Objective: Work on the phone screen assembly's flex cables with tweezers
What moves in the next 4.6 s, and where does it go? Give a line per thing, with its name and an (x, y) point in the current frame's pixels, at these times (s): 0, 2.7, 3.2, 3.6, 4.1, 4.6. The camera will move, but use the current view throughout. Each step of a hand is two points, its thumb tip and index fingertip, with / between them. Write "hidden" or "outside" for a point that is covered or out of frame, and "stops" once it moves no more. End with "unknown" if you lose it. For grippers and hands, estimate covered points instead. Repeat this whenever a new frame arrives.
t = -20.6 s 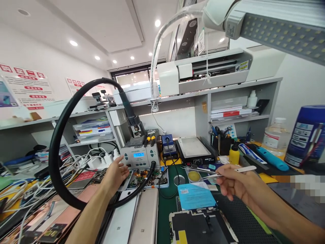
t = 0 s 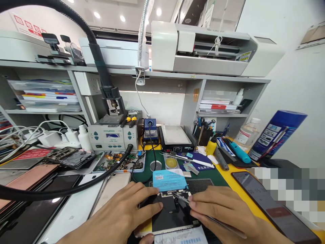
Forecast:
metal tweezers: (209, 216) (207, 214) (209, 213) (209, 206) (210, 205) (210, 182)
left hand: (142, 230)/(165, 210) (143, 225)/(166, 207) (147, 224)/(164, 206) (147, 226)/(164, 206) stops
right hand: (199, 212)/(192, 210) (199, 212)/(191, 208) (199, 209)/(193, 208) (198, 204)/(190, 203) (198, 203)/(191, 201) (196, 185)/(193, 182)

